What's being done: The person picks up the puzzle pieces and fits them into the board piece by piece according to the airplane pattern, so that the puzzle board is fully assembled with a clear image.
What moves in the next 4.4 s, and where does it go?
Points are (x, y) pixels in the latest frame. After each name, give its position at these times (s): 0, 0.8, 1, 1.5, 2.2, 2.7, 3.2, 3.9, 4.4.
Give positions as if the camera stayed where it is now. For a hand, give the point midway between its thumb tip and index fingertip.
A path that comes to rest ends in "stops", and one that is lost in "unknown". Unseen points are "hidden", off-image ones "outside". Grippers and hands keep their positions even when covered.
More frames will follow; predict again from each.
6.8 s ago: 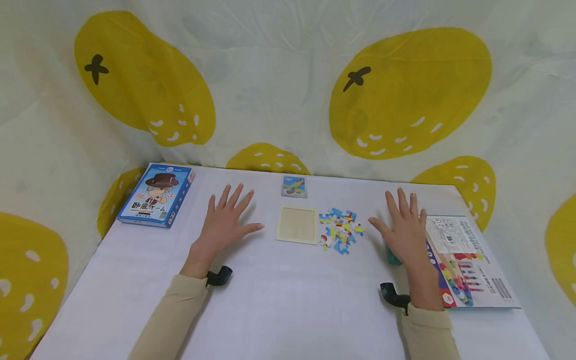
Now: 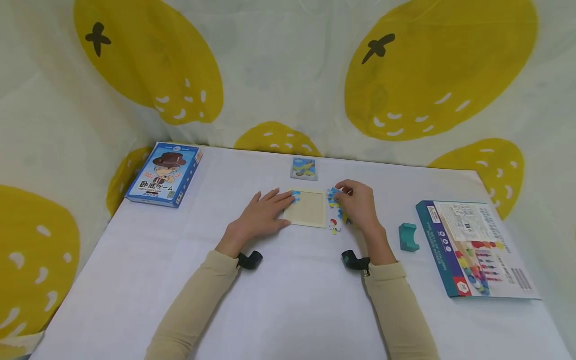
blue sky edge puzzle piece: (334, 193) (309, 197) stops
right hand: (343, 191) (321, 195) (318, 194) (314, 195) (314, 195) (319, 195) (351, 190) (369, 201) (373, 201)

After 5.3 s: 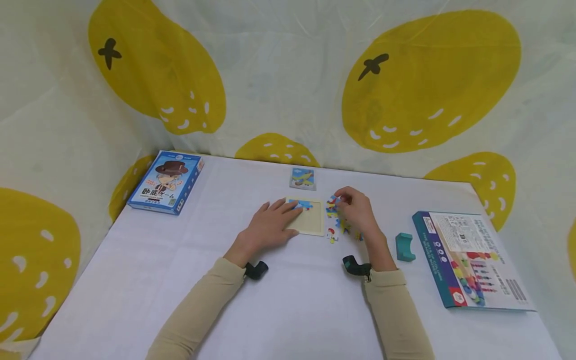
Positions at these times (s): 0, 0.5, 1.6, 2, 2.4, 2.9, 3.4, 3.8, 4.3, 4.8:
corner puzzle piece with red airplane tail: (335, 201) (317, 208) stops
blue and yellow edge puzzle piece: (331, 212) (331, 212) (331, 212) (331, 212) (331, 212) (331, 212) (335, 211) (326, 208) (302, 217) (293, 214)
right hand: (344, 200) (327, 204) (320, 206) (321, 205) (331, 197) (342, 209) (343, 211) (337, 208) (311, 213) (303, 211)

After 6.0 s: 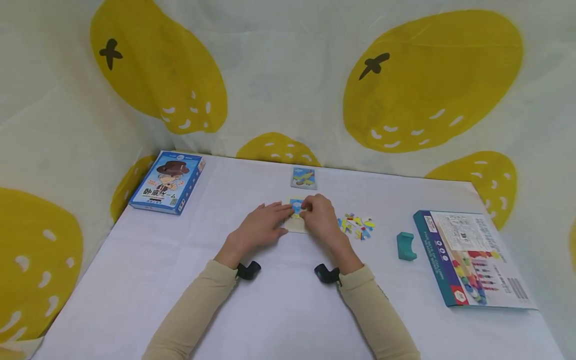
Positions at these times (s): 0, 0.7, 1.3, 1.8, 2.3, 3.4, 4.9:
yellow airplane body puzzle piece: (345, 224) (345, 224) (342, 224) (344, 224) (346, 224) (345, 223) (320, 213)
right hand: (308, 211) (347, 213) (350, 227) (352, 229) (353, 229) (350, 226) (329, 213)

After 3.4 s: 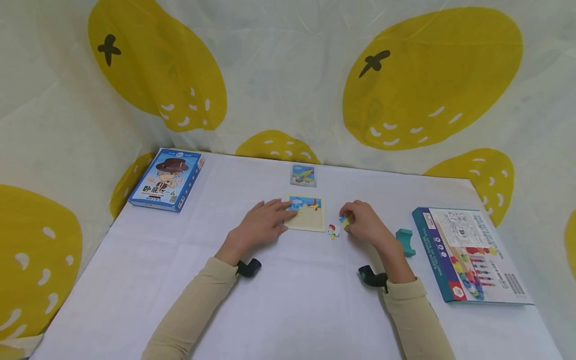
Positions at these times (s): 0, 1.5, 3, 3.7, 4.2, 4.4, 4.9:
yellow airplane body puzzle piece: (345, 220) (320, 211) (306, 211) stops
right hand: (350, 223) (328, 210) (313, 209) (341, 210) (363, 217) (362, 217) (370, 208)

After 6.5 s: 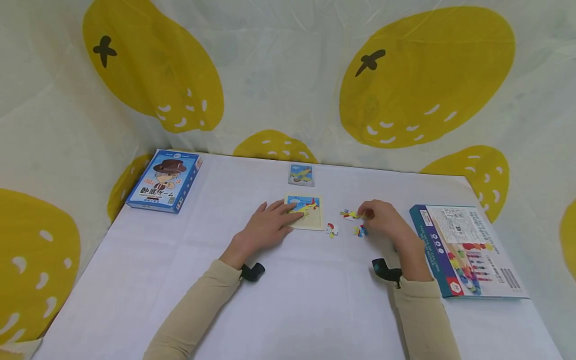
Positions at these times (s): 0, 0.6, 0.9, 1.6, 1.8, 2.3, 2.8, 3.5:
blue puzzle piece with yellow wing: (360, 231) (355, 229) (343, 223) (313, 210) stops
right hand: (368, 221) (362, 229) (352, 221) (322, 207) (320, 207) (319, 207) (320, 208) (345, 206)

